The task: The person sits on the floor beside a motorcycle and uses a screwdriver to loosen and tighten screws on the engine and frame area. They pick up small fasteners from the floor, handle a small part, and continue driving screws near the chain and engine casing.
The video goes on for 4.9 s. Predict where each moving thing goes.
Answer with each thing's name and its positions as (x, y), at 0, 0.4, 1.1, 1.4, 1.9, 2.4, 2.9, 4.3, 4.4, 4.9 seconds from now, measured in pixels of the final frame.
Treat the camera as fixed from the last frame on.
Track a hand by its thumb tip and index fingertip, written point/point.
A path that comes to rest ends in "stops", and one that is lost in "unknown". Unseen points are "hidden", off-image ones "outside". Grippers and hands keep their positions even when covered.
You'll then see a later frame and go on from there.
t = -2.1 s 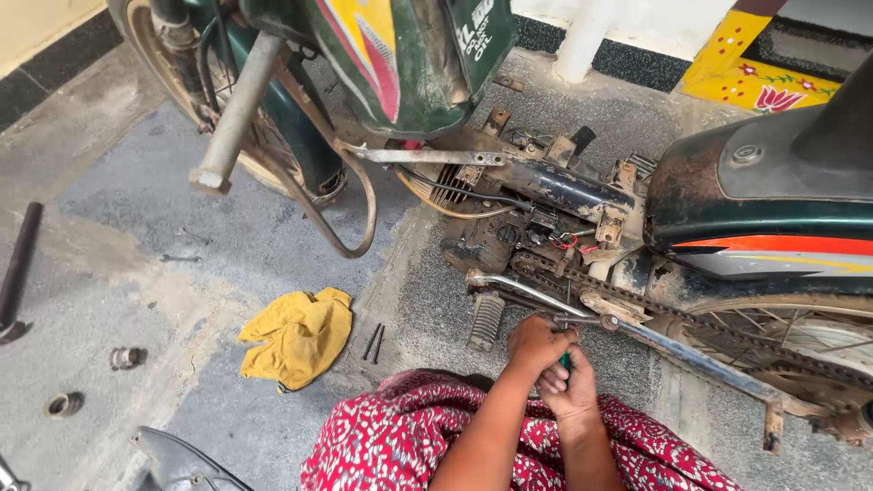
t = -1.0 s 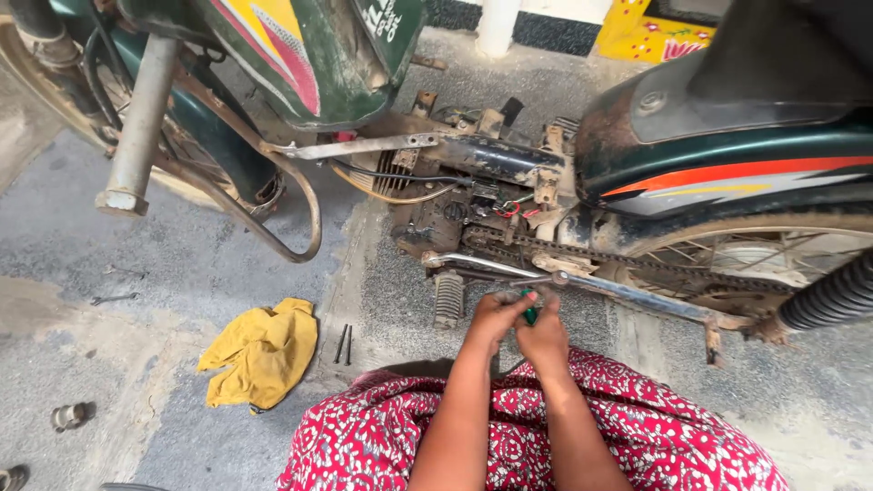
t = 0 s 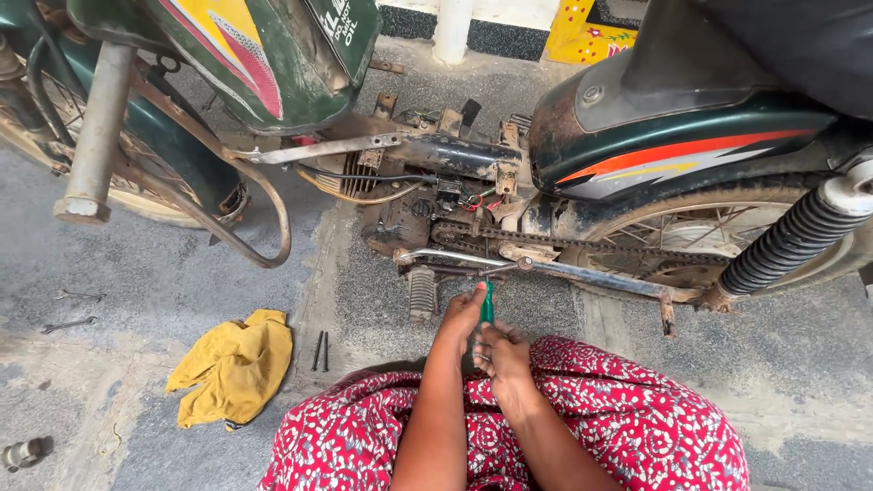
left hand: (481, 284)/(492, 301) (492, 289)/(489, 303) (495, 290)/(490, 306) (501, 304)/(491, 309) (490, 302)/(495, 303) (483, 301)/(489, 297) (489, 299)/(486, 307) (494, 297)/(486, 310) (490, 296)/(487, 307) (501, 300)/(489, 313)
right hand: (484, 325)/(486, 323) (488, 319)/(494, 319) (486, 324)/(494, 321) (485, 325)/(499, 320) (504, 318)/(497, 315) (489, 320)/(482, 325) (483, 318)/(490, 315) (484, 319)/(492, 318) (490, 314)/(491, 318) (486, 321)/(495, 316)

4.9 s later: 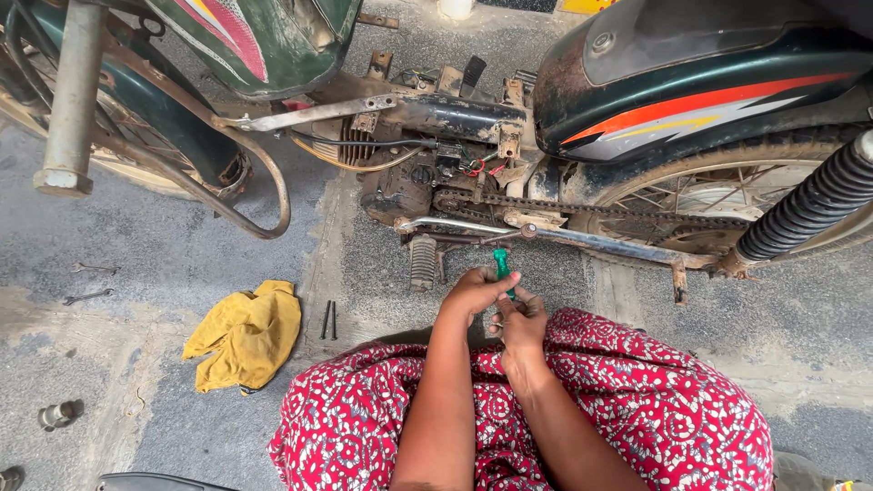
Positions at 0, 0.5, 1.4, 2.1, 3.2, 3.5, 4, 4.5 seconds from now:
left hand: (517, 273)/(505, 286) (508, 271)/(508, 286) (501, 274)/(503, 282) (498, 269)/(499, 282) (498, 271)/(502, 281) (491, 269)/(501, 277) (494, 265)/(495, 277) (488, 263)/(487, 281)
right hand: (501, 294)/(511, 290) (504, 293)/(508, 288) (511, 288)/(507, 285) (495, 290)/(499, 286) (487, 297)/(499, 289) (500, 294)/(489, 295) (478, 296)/(495, 288) (482, 294)/(489, 295)

